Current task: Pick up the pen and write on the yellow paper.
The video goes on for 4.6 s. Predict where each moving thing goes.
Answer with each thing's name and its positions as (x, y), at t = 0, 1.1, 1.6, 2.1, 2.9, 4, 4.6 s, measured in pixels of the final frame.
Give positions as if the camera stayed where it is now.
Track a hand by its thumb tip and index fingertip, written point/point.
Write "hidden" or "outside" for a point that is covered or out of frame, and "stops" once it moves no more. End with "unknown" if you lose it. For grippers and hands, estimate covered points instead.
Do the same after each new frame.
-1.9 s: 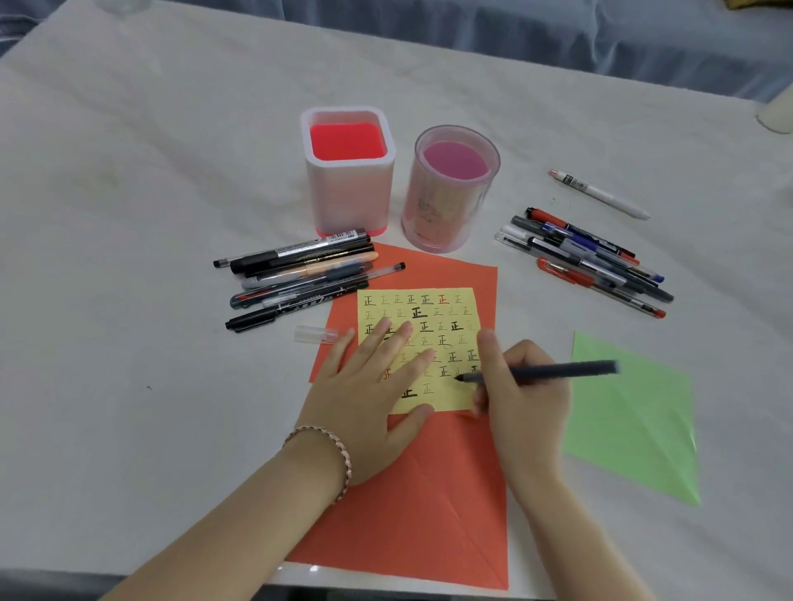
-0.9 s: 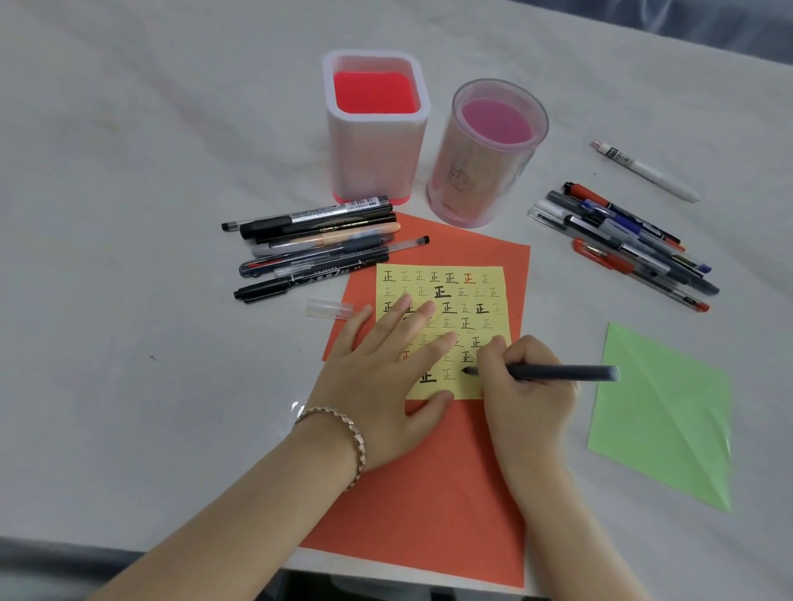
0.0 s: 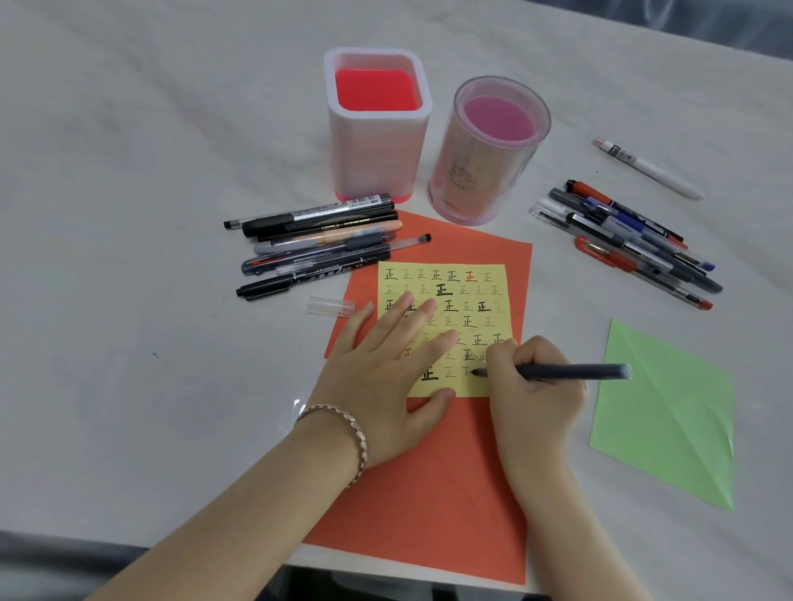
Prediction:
dark gray pen: (553, 372) (571, 375) (613, 363) (628, 367) (656, 369) (436, 290) hidden
frosted pen cap: (331, 306) (331, 306) hidden hidden (491, 363) (389, 308) hidden
left hand: (449, 387)/(451, 339) (448, 386)/(450, 337) (380, 334)/(407, 300) (388, 313)/(393, 306) (531, 386)/(515, 346) (405, 298)/(406, 304) (289, 262)/(285, 242)
right hand: (502, 342)/(514, 384) (518, 346)/(527, 384) (561, 316)/(560, 369) (571, 317)/(568, 371) (628, 318)/(565, 355) (578, 246)/(576, 230) (577, 237)/(576, 244)

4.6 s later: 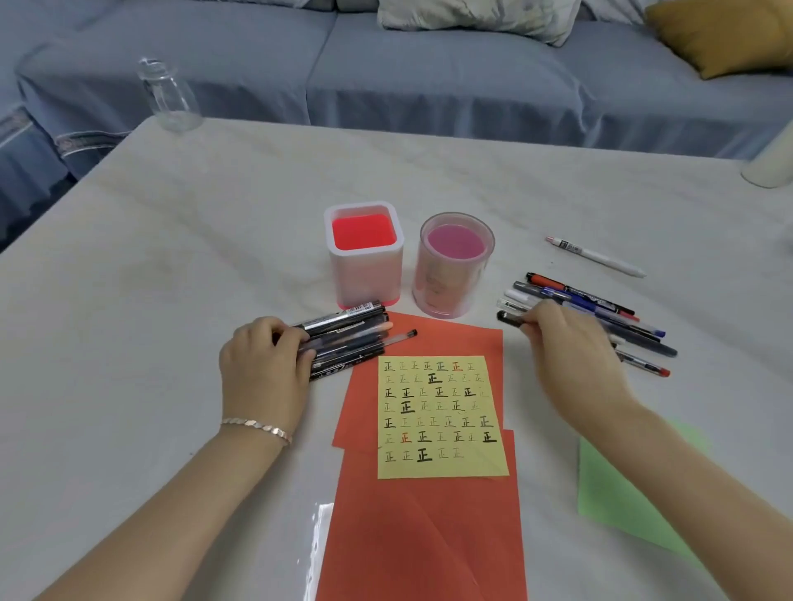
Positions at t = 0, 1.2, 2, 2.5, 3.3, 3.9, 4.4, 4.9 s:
silver and black pen: (558, 331) (522, 397) (589, 429) (566, 441) (541, 447) stops
black pen cap: (511, 318) (468, 423) (335, 384) stops
left hand: (301, 363)/(297, 348) (494, 427)/(485, 427) (407, 421)/(414, 385) (449, 457)/(452, 420) stops
right hand: (530, 324)/(531, 329) (492, 369)/(499, 422) (540, 392)/(530, 410) (507, 401)/(513, 446) (494, 419)/(504, 460) stops

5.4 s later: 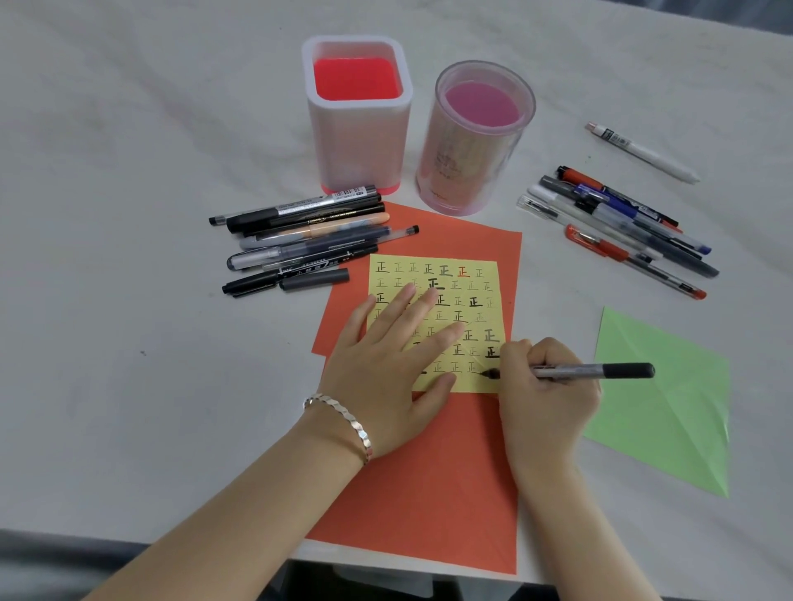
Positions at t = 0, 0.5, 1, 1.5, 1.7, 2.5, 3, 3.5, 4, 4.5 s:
silver and black pen: (567, 372) (582, 355) (588, 355) (623, 347) (637, 350) (648, 372) (404, 311) (330, 219) (317, 227) (317, 227)
black pen cap: (315, 279) (315, 279) (332, 287) (437, 339) (438, 344) (381, 328) (357, 321) (289, 226) (267, 231) (267, 231)
red gel pen: (636, 261) (636, 261) (636, 261) (636, 261) (636, 261) (636, 261) (630, 262) (590, 256) (546, 296) (574, 350)
red translucent pen cap: (584, 237) (584, 237) (584, 237) (584, 237) (584, 237) (584, 237) (583, 240) (544, 247) (456, 312) (410, 308)
left hand: (447, 370)/(456, 330) (431, 349)/(441, 325) (310, 321)/(308, 304) (446, 336)/(474, 332) (445, 342)/(475, 336) (572, 360)/(539, 382) (386, 315)/(385, 319) (288, 251)/(288, 230) (472, 321)/(466, 317) (499, 365)/(513, 366)
right hand: (516, 343)/(531, 383) (527, 311)/(524, 358) (521, 313)/(530, 360) (627, 280)/(551, 327) (641, 278)/(557, 326) (591, 336)/(605, 386) (611, 258)/(613, 242) (570, 249)/(565, 247) (490, 302)/(485, 298) (514, 296)/(539, 362)

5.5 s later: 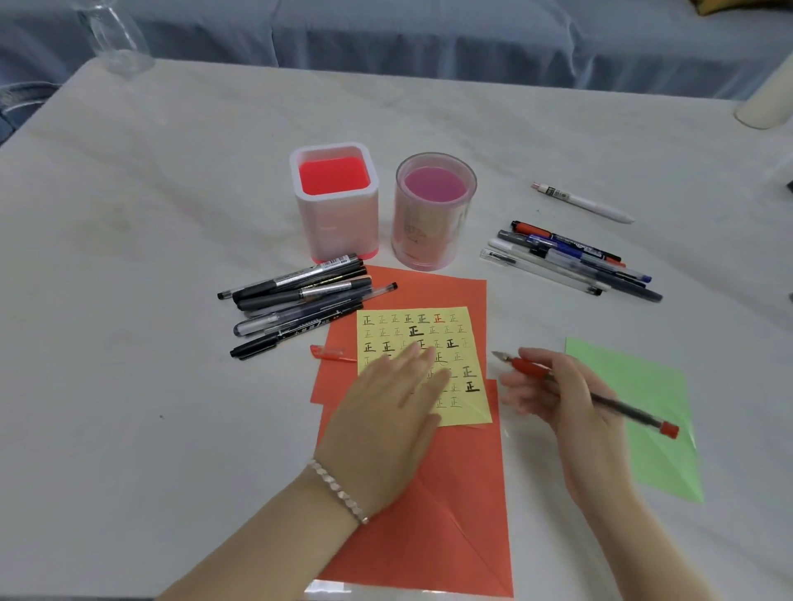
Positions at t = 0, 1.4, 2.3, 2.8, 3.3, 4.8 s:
red gel pen: (586, 394) (548, 395) (550, 395) (548, 392) (554, 394) (594, 348)
red translucent pen cap: (332, 354) (332, 354) (332, 354) (332, 354) (332, 354) (420, 363)
left hand: (431, 407)/(439, 372) (449, 442)/(467, 417) (450, 442)/(469, 417) (449, 440)/(470, 416) (449, 441)/(470, 416) (439, 378)/(442, 357)
right hand: (547, 353)/(516, 357) (494, 368)/(509, 407) (496, 372)/(513, 408) (493, 372)/(510, 409) (501, 376)/(519, 410) (553, 304)/(495, 352)

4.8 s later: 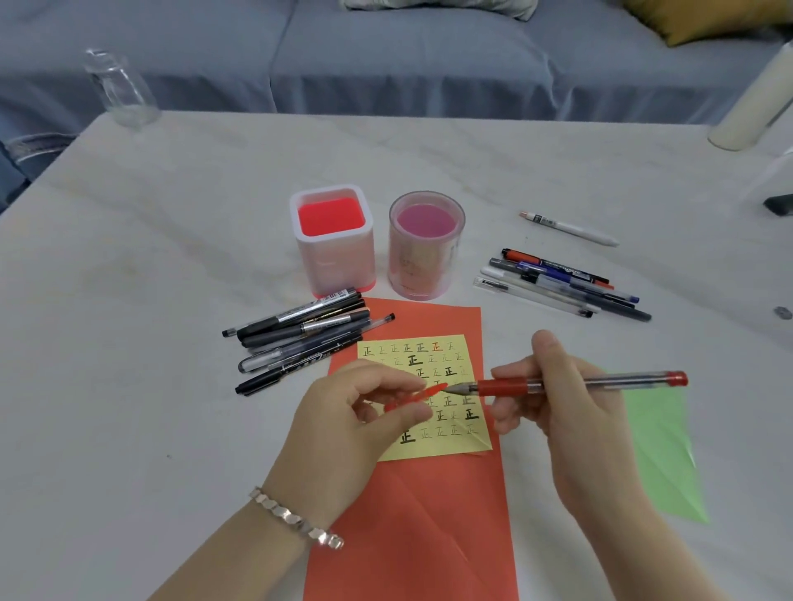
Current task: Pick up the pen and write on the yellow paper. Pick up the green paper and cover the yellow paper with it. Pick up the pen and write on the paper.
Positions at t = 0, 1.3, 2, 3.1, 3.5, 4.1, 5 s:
red gel pen: (566, 384) (366, 325) (321, 329) stops
red translucent pen cap: (416, 397) hidden hidden (272, 345) stops
green square paper: (634, 442) (627, 437) (624, 440) (427, 421) (441, 430) stops
translucent pen with black ends: (535, 297) (535, 297) (535, 297) (536, 296) (532, 311) (548, 382) (452, 454)
clear pen cap: (492, 284) (492, 284) (492, 284) (492, 285) (489, 298) (470, 405) hidden
left hand: (436, 409)/(437, 389) (307, 344)/(310, 334) (329, 360)/(332, 343) (394, 387)/(400, 361) (429, 385)/(422, 355) (480, 405)/(485, 413) (351, 408)/(358, 372)
right hand: (538, 336)/(486, 383) (571, 387)/(566, 347) (569, 389)/(566, 359) (522, 295)/(517, 282) (508, 303)/(504, 307) (479, 342)/(485, 382) (409, 458)/(417, 442)

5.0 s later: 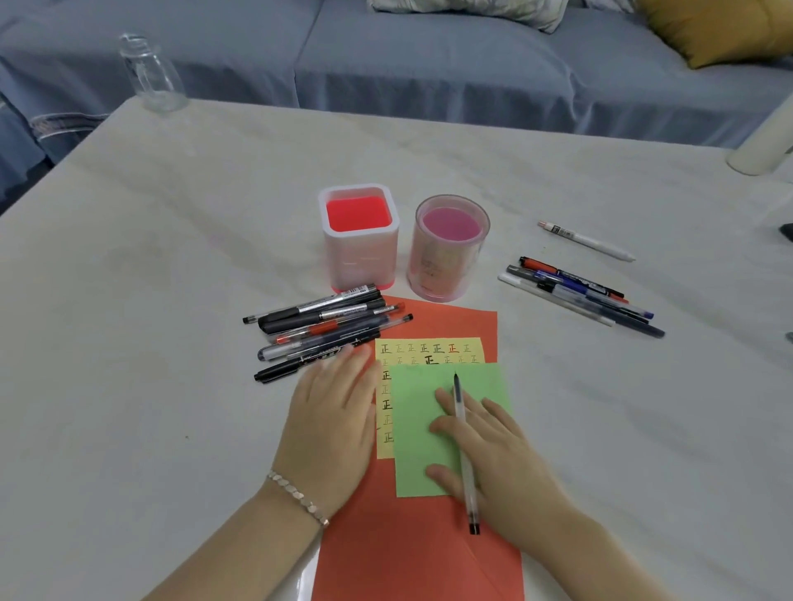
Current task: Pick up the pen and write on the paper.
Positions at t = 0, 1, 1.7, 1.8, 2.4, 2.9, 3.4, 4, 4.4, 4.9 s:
translucent pen with black ends: (466, 454) (480, 371) (474, 371) (474, 371) (473, 371) (471, 371) (471, 381) (499, 376) (541, 376) (525, 398)
left hand: (369, 402)/(376, 367) (408, 452)/(418, 417) (406, 452)/(416, 419) (407, 452)/(416, 419) (406, 453)/(416, 419) (407, 452)/(415, 420) (407, 452)/(418, 415) (410, 451)/(415, 418) (408, 445)/(420, 409) (329, 398)/(335, 403)
right hand: (425, 455)/(430, 441) (436, 343)/(445, 387) (431, 350)/(442, 390) (431, 351)/(443, 389) (431, 355)/(443, 390) (429, 356)/(441, 389) (421, 356)/(439, 395) (449, 357)/(467, 394) (489, 343)/(485, 375) (475, 370)/(465, 383)

